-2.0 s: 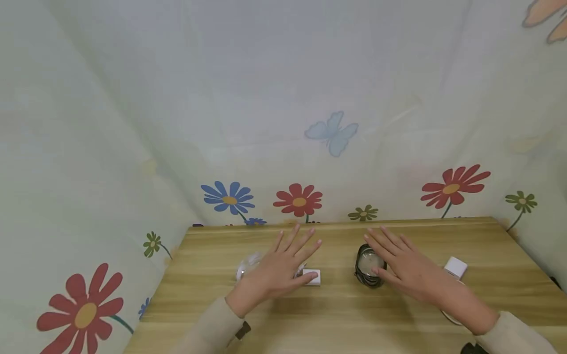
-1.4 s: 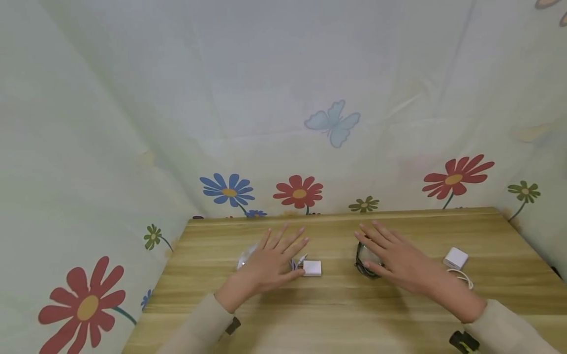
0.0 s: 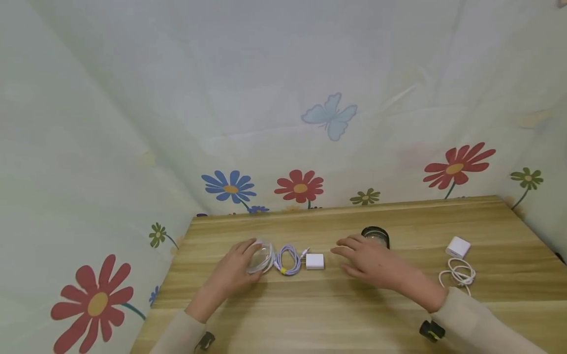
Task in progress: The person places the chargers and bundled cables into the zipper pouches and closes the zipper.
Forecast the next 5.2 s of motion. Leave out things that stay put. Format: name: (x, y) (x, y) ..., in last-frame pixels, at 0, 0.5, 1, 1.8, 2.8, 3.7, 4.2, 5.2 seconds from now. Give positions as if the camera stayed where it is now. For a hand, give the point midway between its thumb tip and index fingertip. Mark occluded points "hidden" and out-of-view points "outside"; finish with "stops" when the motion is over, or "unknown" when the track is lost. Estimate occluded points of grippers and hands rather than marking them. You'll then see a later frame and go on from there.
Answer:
coiled purple cable with yellow tie: (288, 260) (288, 260) (288, 260) (288, 260) (282, 257) (282, 260) (280, 259) (275, 254)
right hand: (329, 255) (321, 257) (319, 259) (299, 259) (278, 256) (278, 261) (277, 261) (273, 251)

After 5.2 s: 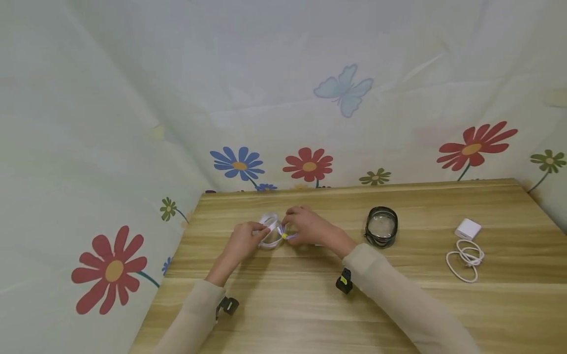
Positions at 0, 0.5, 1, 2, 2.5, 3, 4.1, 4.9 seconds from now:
right hand: (280, 230) (274, 229) (278, 228) (271, 222) (281, 221) (280, 222) (283, 228) (301, 225)

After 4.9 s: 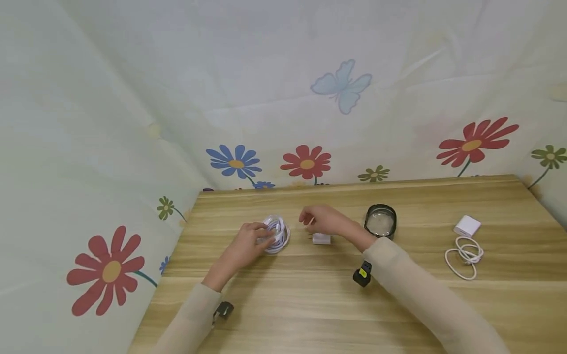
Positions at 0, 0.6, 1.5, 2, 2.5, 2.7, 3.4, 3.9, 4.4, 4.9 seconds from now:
white charger plug: (322, 238) (321, 237) (320, 236) (319, 235) (312, 231) (309, 230) (303, 229) (295, 227) (292, 224) (288, 224)
right hand: (299, 224) (310, 236) (312, 235) (310, 234) (303, 230) (300, 230) (294, 229) (286, 227) (284, 224) (281, 222)

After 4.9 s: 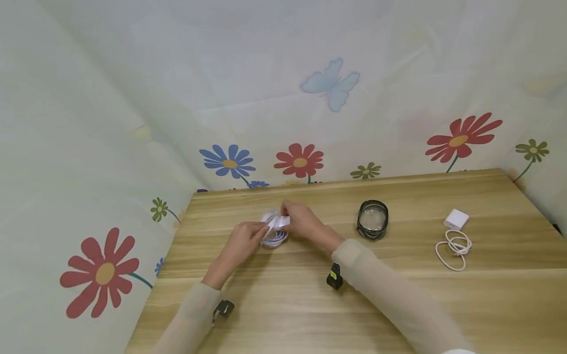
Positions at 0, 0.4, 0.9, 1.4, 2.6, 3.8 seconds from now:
left hand: (265, 226) (265, 225) (264, 226) (263, 227) (266, 230) (276, 229)

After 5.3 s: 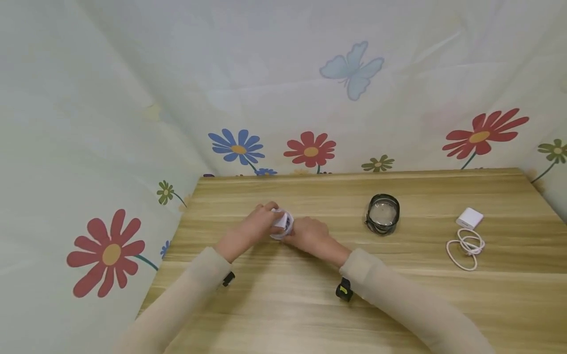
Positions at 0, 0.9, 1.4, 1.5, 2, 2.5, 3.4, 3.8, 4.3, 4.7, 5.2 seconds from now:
white charger plug: (281, 221) (282, 220) (281, 221) (281, 221) (283, 223) (287, 222) (288, 223) (289, 223) (290, 225) (288, 227) (288, 230)
left hand: (279, 220) (279, 221) (280, 222) (280, 222) (281, 226) (282, 229) (291, 230) (289, 231) (284, 235) (281, 238) (280, 240)
right hand: (284, 238) (295, 224) (293, 223) (293, 224) (295, 222) (299, 221) (297, 227) (294, 229) (298, 226) (298, 222) (298, 218)

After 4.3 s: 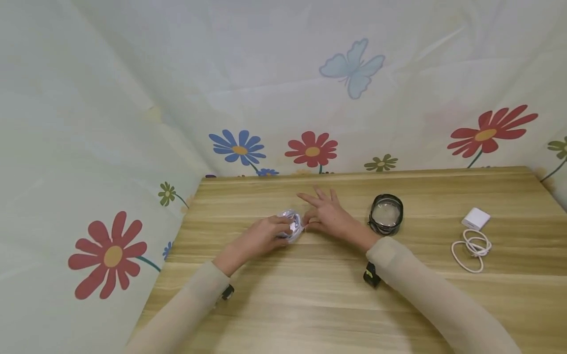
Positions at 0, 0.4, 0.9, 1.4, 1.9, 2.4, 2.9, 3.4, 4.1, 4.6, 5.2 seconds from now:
left hand: (285, 237) (283, 239) (282, 241) (277, 228) (280, 220) (280, 222) stops
right hand: (300, 227) (300, 223) (300, 219) (302, 223) (292, 234) (294, 229) (293, 224) (296, 226) (295, 233) (294, 240) (294, 230)

